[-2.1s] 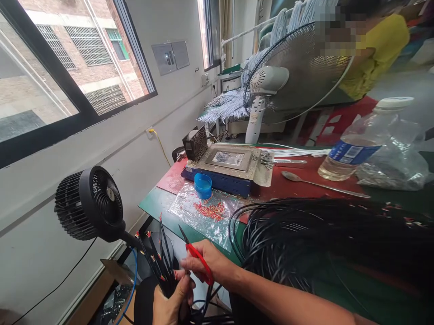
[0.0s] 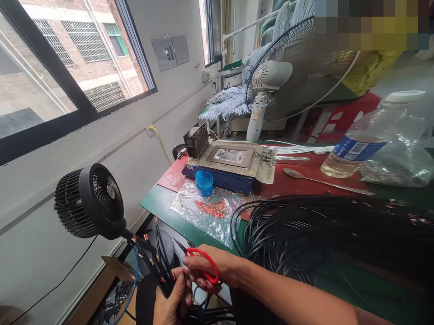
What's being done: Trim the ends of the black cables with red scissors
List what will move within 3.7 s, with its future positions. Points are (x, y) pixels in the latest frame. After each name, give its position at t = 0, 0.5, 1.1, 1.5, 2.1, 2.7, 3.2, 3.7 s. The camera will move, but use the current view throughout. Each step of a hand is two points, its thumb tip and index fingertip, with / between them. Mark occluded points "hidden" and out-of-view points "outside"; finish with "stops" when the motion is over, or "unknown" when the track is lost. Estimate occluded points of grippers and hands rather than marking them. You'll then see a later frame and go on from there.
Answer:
left hand: (183, 271)/(189, 280) (183, 272)/(188, 285) (180, 271)/(186, 283) (181, 269)/(184, 271) (178, 268)/(179, 266) (182, 268)/(186, 267) (180, 268)/(184, 268) (181, 270)/(181, 265)
right hand: (182, 259)/(196, 282) (181, 262)/(198, 285) (183, 265)/(196, 285) (184, 257)/(194, 276) (183, 272)/(194, 276) (183, 256)/(194, 272) stops

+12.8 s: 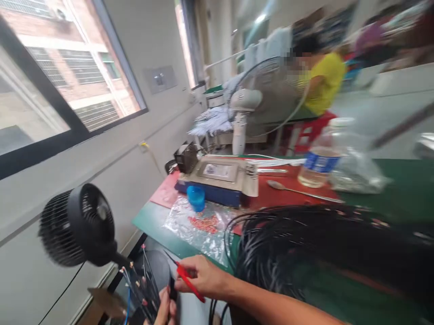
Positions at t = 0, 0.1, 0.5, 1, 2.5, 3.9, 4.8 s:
red scissors: (184, 274) (181, 278) (184, 297) (187, 298) (185, 289) (185, 278) (184, 281)
small bundle of black cables: hidden (143, 308) (142, 308) (147, 302) (160, 309) (158, 308) (158, 311)
right hand: (174, 285)/(183, 284) (177, 300)/(190, 288) (181, 318)/(199, 302) (189, 304)/(203, 299) (177, 301)/(190, 315) (176, 293)/(189, 303) (176, 298)/(192, 303)

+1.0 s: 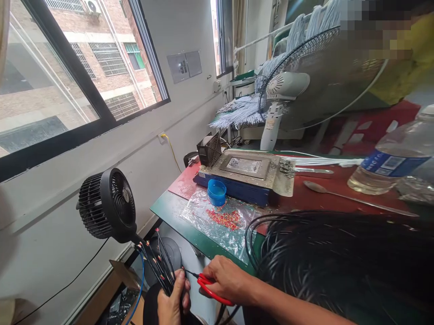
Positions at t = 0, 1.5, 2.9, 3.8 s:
red scissors: (205, 283) (205, 274) (205, 265) (204, 267)
small bundle of black cables: (165, 278) (179, 286) stops
left hand: (181, 270)/(182, 272) (194, 281)/(198, 298) (193, 281)/(196, 285) (193, 283)/(196, 288)
right hand: (206, 288)/(221, 287) (197, 283)/(208, 298) (196, 276)/(208, 287) (196, 280)/(211, 288)

